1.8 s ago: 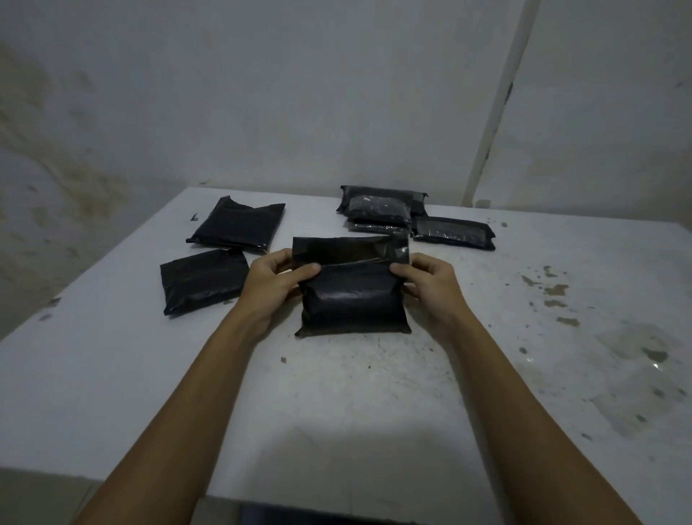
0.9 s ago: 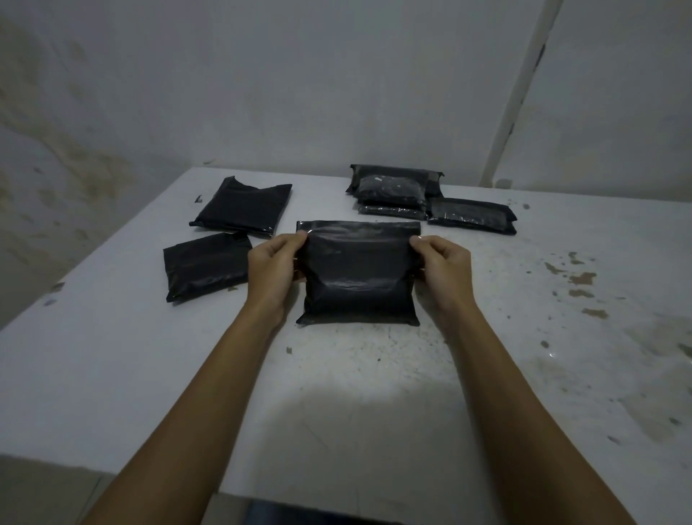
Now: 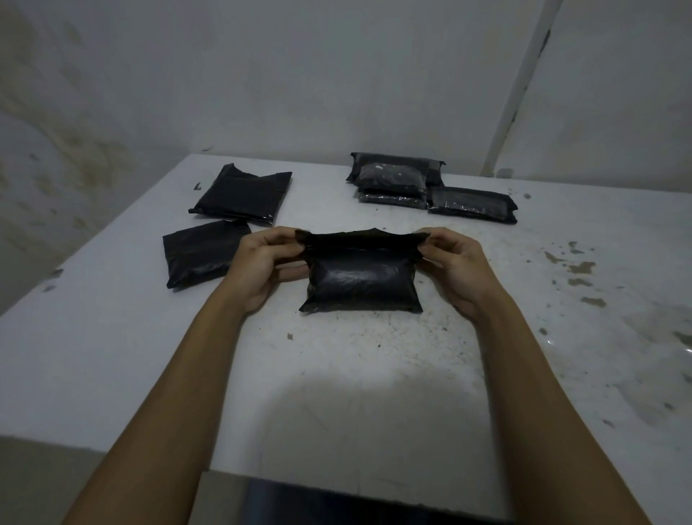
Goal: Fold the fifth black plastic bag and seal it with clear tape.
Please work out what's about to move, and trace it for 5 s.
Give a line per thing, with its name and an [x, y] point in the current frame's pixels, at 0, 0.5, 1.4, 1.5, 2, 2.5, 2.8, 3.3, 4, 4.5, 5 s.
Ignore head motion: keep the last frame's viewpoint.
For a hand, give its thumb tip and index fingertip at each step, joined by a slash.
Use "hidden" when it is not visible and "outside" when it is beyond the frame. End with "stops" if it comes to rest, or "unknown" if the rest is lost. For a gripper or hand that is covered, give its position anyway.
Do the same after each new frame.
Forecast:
black plastic bag package: [361, 274] [363, 279] [365, 274] [369, 273] [380, 265] [413, 265] [440, 267] [497, 273] [547, 296] [507, 288] [409, 270]
strip of clear tape: [657, 395] [657, 395] [657, 395] [657, 395] [657, 395] [657, 395] [657, 395] [646, 391] [630, 386] [624, 341] [495, 253]
left hand: [299, 253]/[308, 245] [294, 248]/[310, 247] [306, 249]/[296, 234] [308, 251]/[299, 232] [364, 233]/[388, 223] [397, 254]/[434, 222] [422, 256]/[461, 225] [481, 260]/[510, 231] [526, 287]/[556, 260] [487, 279]/[509, 250] [386, 268]/[391, 235]
right hand: [420, 250]/[412, 240] [429, 249]/[412, 246] [415, 248]/[418, 237] [421, 242]/[423, 230] [414, 206]/[414, 184] [436, 203]/[441, 185] [464, 210]/[470, 192] [615, 271]/[603, 261] [691, 374]/[688, 365] [651, 296]/[651, 307] [500, 245]/[490, 210]

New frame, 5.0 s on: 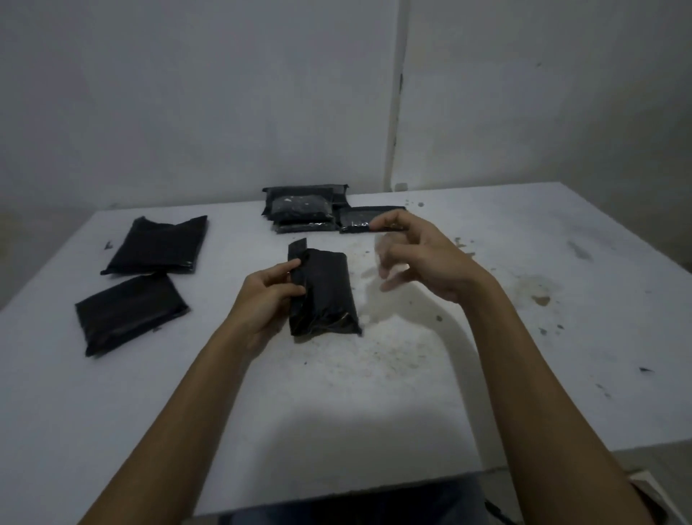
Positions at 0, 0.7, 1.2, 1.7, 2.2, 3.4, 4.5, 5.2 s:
strip of clear tape: [387, 263] [338, 282] [331, 280] [327, 283] [324, 266] [321, 276] [316, 279] [317, 287]
left hand: [302, 293]/[303, 262] [320, 294]/[302, 258] [333, 310]/[311, 251] [335, 316]/[309, 248] [335, 317]/[308, 256] [335, 316]/[291, 233] [337, 317]/[291, 234] [333, 316]/[299, 256]
right hand: [384, 258]/[371, 231] [327, 249]/[318, 237] [334, 244]/[326, 232] [325, 243]/[320, 228] [306, 235]/[300, 213] [312, 249]/[300, 233] [299, 249]/[298, 238] [298, 249]/[290, 216]

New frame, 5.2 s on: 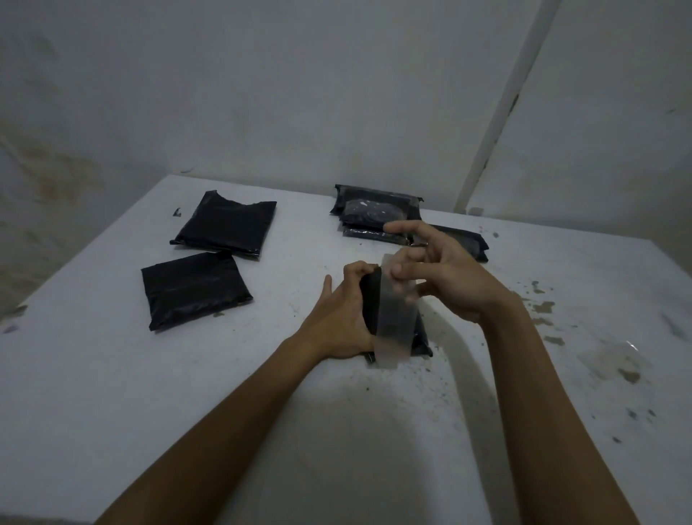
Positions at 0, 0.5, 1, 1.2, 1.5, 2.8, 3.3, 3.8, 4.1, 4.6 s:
strip of clear tape: [396, 312] [378, 302] [380, 298] [381, 299] [381, 298] [385, 294] [389, 298] stops
left hand: [403, 344]/[374, 270] [407, 349]/[369, 245] [405, 349]/[371, 259] [406, 348]/[375, 261] [408, 347]/[372, 261] [405, 350]/[381, 270] [374, 266]/[383, 262] [393, 306]/[385, 269] [404, 320]/[384, 266] [405, 338]/[383, 266]
right hand: [392, 271]/[385, 230] [377, 270]/[379, 241] [376, 268]/[372, 242] [376, 269]/[370, 243] [376, 270]/[374, 239] [387, 267]/[382, 264] [391, 273]/[382, 267] [396, 274]/[382, 274] [397, 276]/[383, 272] [390, 324]/[397, 270]

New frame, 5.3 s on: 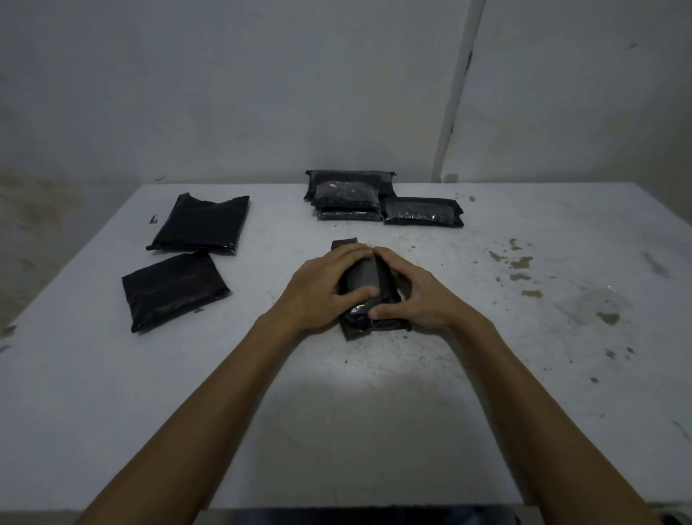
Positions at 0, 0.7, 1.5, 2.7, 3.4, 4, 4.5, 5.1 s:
black plastic bag package: [369, 289] [369, 294] [355, 285] [353, 278] [356, 276] [358, 250] [414, 172] [412, 180]
strip of clear tape: [363, 279] [361, 285] [351, 272] [353, 268] [357, 265] [360, 238] [417, 161] [412, 168]
left hand: [375, 286]/[370, 249] [378, 291]/[366, 241] [341, 280]/[350, 256] [345, 304]/[339, 267] [347, 302]/[347, 257] [342, 260]/[337, 236] [366, 196]/[375, 191] [367, 194]/[372, 186]
right hand: [368, 313]/[374, 250] [369, 275]/[362, 263] [364, 282]/[364, 268] [353, 294]/[371, 252] [359, 293]/[374, 249] [372, 269]/[380, 243] [436, 191]/[437, 167] [424, 184]/[425, 177]

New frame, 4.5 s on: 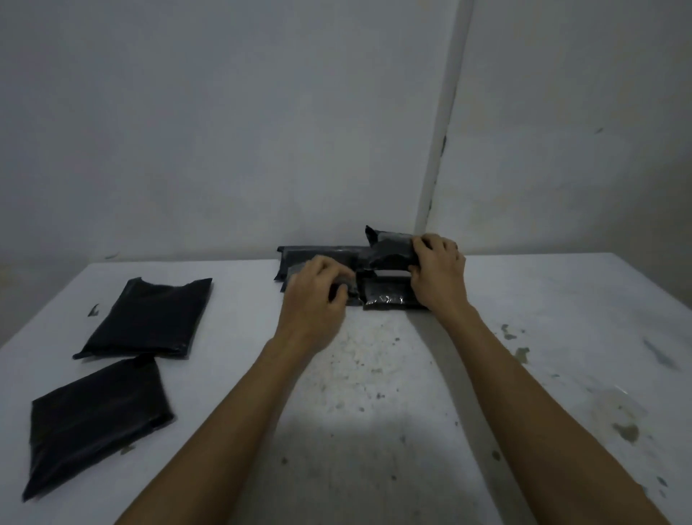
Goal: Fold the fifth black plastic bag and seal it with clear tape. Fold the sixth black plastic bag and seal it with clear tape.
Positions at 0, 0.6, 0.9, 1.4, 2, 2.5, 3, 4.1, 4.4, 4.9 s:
black plastic bag package: [394, 250] [392, 258] [406, 261] stops
strip of clear tape: [396, 238] [391, 245] [406, 249] stops
black plastic bag package: [148, 318] [148, 318] [148, 318] [157, 319] [175, 305] [308, 376] [311, 366] [309, 371] [307, 371] [293, 369]
left hand: [342, 286]/[352, 280] [343, 279]/[348, 270] [281, 288]/[288, 286] [114, 324]/[119, 317] [120, 305]/[81, 290] [284, 356]/[285, 348] [284, 347]/[288, 347] [275, 342]/[283, 349] [267, 341]/[279, 351] [245, 337]/[258, 346]
right hand: [419, 274]/[418, 247] [405, 265]/[406, 256] [338, 268]/[332, 268] [162, 316]/[202, 295] [207, 326]/[213, 292] [331, 355]/[326, 346] [331, 339]/[329, 346] [335, 340]/[329, 344] [335, 339]/[330, 342] [333, 347]/[331, 354]

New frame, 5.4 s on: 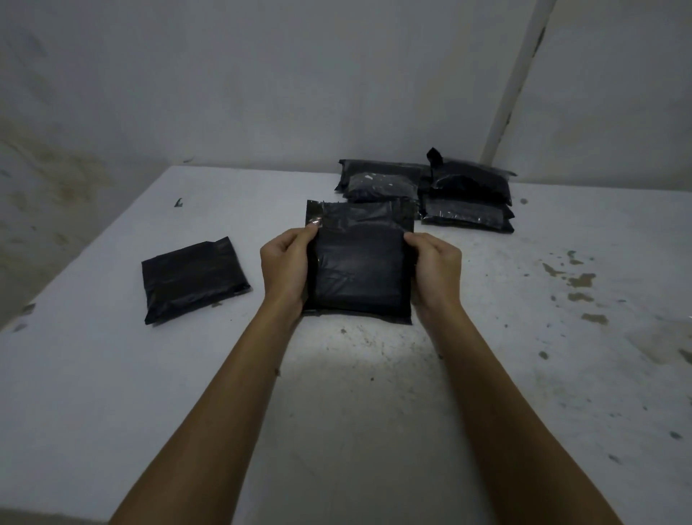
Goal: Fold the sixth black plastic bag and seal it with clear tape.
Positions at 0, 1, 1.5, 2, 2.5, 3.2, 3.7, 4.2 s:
black plastic bag package: [359, 260] [357, 272] [358, 279] [362, 281] [362, 288] [377, 291] [378, 303] [445, 316]
left hand: [316, 227]/[325, 235] [310, 249]/[317, 240] [306, 252]/[313, 241] [315, 256]/[318, 248] [308, 255]/[320, 251] [323, 288]/[345, 252] [353, 288]/[376, 262] [426, 320]/[468, 265]
right hand: [405, 237]/[392, 240] [403, 251]/[398, 246] [407, 253]/[402, 242] [409, 250]/[402, 240] [406, 256]/[404, 250] [410, 255]/[400, 243] [409, 258]/[387, 244] [479, 270]/[463, 257]

